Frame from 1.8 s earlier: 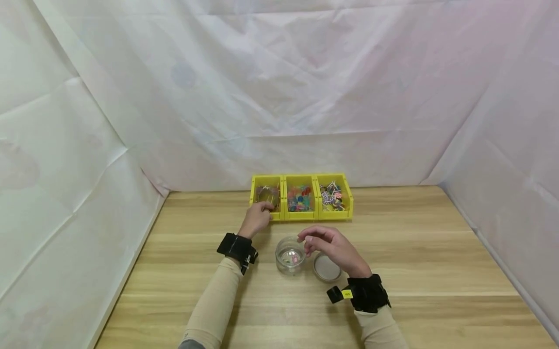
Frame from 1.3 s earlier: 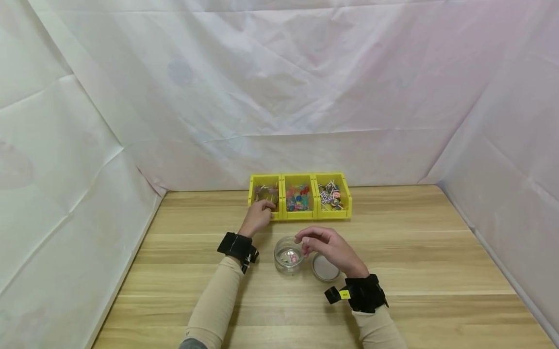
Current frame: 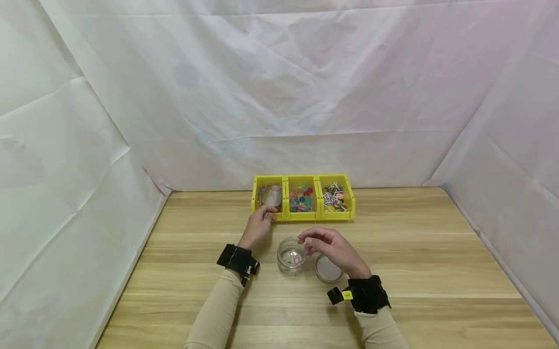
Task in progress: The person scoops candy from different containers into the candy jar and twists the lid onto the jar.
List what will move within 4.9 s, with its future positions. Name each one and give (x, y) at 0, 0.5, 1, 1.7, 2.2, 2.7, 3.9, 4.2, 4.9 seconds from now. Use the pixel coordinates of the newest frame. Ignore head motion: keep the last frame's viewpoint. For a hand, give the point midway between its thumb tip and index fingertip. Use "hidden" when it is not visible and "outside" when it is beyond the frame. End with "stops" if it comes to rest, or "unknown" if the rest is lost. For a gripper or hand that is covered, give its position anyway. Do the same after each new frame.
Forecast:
metal scoop: (272, 198) (269, 200) (267, 201) (267, 203) (265, 205) (264, 212) (262, 221) (262, 223) (266, 223)
pink wrapped candy: (275, 188) (273, 190) (271, 190) (271, 192) (270, 194) (270, 200) (270, 208) (271, 210) (276, 211)
left hand: (274, 213) (270, 215) (268, 216) (267, 219) (265, 222) (263, 230) (259, 242) (259, 243) (261, 246)
right hand: (304, 241) (303, 241) (304, 241) (305, 240) (306, 240) (308, 239) (302, 253) (299, 254) (292, 257)

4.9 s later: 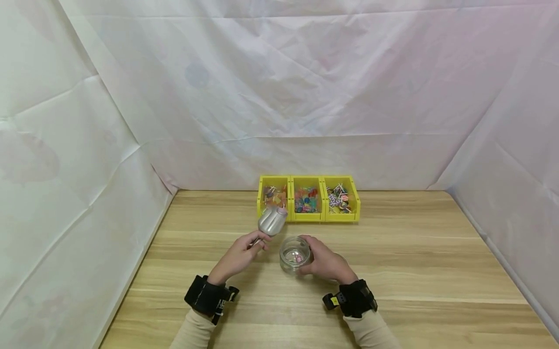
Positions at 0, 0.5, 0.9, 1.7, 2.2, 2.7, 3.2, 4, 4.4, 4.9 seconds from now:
metal scoop: (272, 223) (272, 224) (273, 224) (279, 227) (284, 231) (287, 233) (289, 235) stops
clear candy jar: (295, 254) (295, 253) (299, 250) (307, 243) (309, 241) stops
pink wrapped candy: (282, 211) (283, 212) (284, 212) (290, 215) (297, 220) (300, 222) (303, 226) stops
left hand: (267, 245) (267, 245) (268, 246) (272, 249) (276, 254) (278, 257) (280, 260) stops
right hand: (297, 257) (297, 255) (300, 250) (309, 243) stops

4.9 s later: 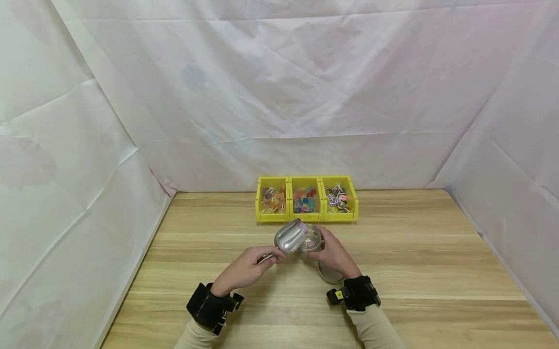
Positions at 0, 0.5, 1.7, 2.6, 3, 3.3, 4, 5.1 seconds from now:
metal scoop: (290, 238) (289, 237) (287, 235) (281, 230) (279, 229) (278, 228) (271, 225) (270, 216)
left hand: (282, 262) (282, 262) (279, 259) (275, 254) (273, 253) (272, 251) (266, 246) (267, 236)

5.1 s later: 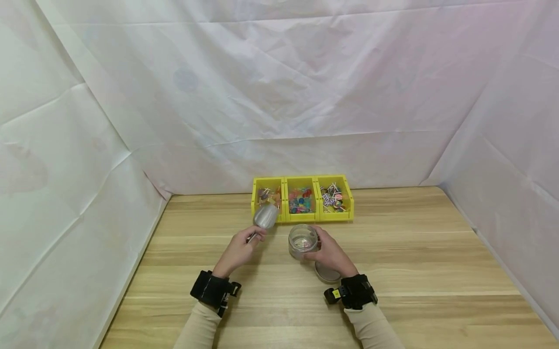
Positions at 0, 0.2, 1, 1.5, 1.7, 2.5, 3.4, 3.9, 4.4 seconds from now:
metal scoop: (266, 217) (265, 215) (264, 210) (266, 206) stops
left hand: (263, 237) (263, 234) (264, 227) (266, 224) stops

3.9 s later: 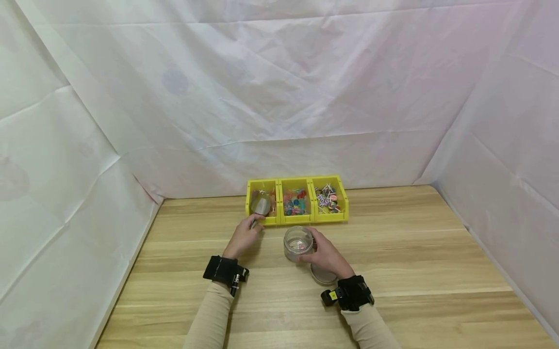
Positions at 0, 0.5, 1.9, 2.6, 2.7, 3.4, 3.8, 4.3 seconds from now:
left hand: (263, 222) (262, 224) (260, 237) (261, 241) (263, 242) (270, 244) (273, 244) (278, 244)

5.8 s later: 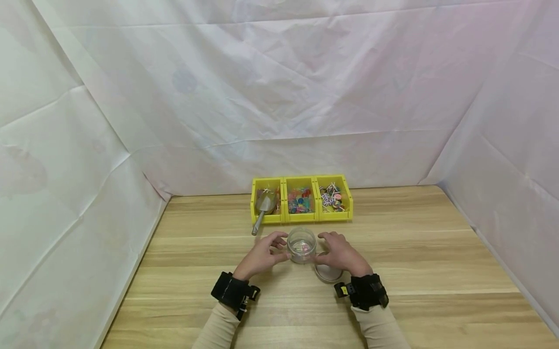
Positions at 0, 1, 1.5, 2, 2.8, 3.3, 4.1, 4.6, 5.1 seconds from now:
round silver jar lid: (328, 270) (328, 267) (329, 264) (330, 256) (331, 242) (329, 237) (328, 230) (329, 226) (323, 227)
right hand: (315, 251) (318, 266) (321, 264) (324, 255) (325, 237) (324, 232) (322, 227) stops

